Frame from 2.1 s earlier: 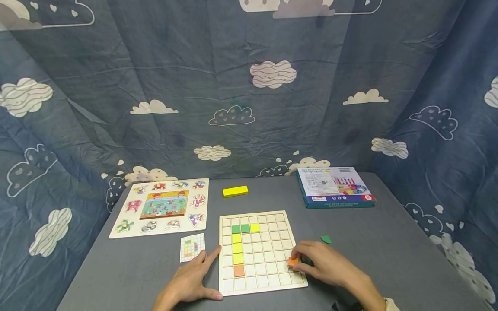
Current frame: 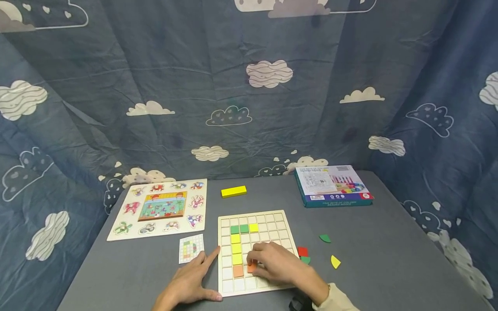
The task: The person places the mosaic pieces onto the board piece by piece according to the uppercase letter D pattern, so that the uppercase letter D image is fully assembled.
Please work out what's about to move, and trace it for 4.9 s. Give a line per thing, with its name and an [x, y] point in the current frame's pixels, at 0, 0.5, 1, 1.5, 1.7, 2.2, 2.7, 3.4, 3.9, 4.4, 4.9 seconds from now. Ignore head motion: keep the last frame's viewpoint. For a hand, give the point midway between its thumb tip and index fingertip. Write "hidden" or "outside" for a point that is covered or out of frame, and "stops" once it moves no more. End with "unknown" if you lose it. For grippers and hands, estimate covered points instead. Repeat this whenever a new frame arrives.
yellow quarter-circle tile: [335, 262] [335, 262] [335, 262] [335, 262] [335, 262] [335, 262] [335, 262] [335, 262] [334, 261] [333, 262] [319, 255]
right hand: [257, 268] [253, 270] [253, 270] [257, 266] [260, 264] [283, 258] [314, 258] [336, 265] [337, 263] [335, 262] [323, 254]

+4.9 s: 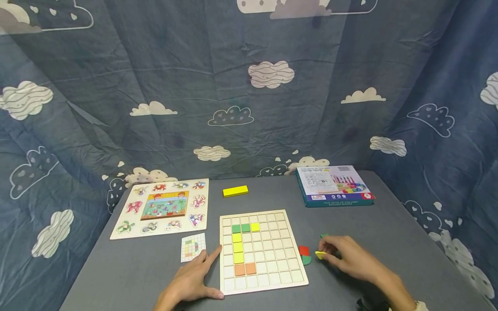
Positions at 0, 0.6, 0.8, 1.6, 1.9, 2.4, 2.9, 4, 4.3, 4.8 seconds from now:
yellow quarter-circle tile: [321, 254] [306, 247] [302, 246] [277, 255] [264, 261] [261, 266] stops
right hand: [324, 253] [309, 246] [306, 246] [281, 256] [268, 262] [266, 265] [266, 264] [283, 256] [292, 253] [305, 255]

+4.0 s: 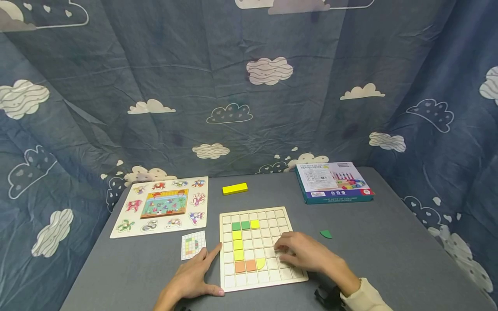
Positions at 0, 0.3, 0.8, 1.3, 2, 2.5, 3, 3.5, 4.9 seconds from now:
green quarter-circle tile: [307, 256] [307, 256] [307, 256] [307, 256] [307, 258] [309, 258] [310, 254] [302, 249] [272, 252]
right hand: [283, 253] [291, 250] [304, 252] [312, 256] [310, 259] [312, 260] [311, 255] [304, 248] [276, 254]

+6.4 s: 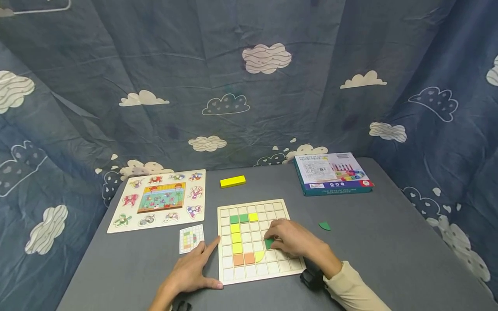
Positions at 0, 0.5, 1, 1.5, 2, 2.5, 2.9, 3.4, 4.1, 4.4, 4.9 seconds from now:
right hand: [273, 242] [275, 242] [274, 243] [272, 243] [272, 242] [273, 242] [286, 238] [304, 234] [307, 238] stops

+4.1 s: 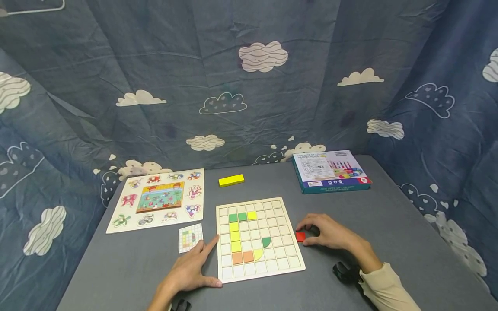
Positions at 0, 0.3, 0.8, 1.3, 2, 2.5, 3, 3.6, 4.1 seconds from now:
red square tile: [300, 237] [300, 236] [301, 237] [301, 237] [293, 228] [276, 226] [266, 233] stops
right hand: [305, 235] [305, 237] [305, 237] [306, 237] [298, 228] [282, 227] [272, 233] stops

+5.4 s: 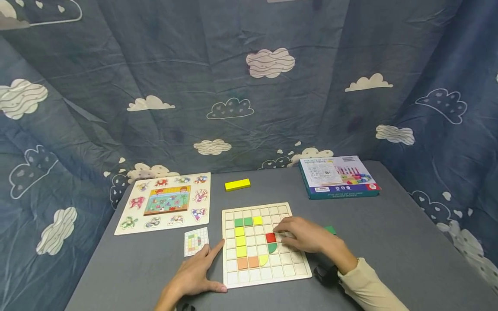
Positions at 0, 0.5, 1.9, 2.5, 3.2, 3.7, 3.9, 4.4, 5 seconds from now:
green quarter-circle tile: [331, 230] hidden [329, 229] [327, 228] [322, 220] [307, 214] [301, 213] [282, 216] [271, 224]
right hand: [283, 235] [318, 232] [332, 229] [329, 226] [325, 217] [313, 211] [306, 211] [286, 213] [274, 220]

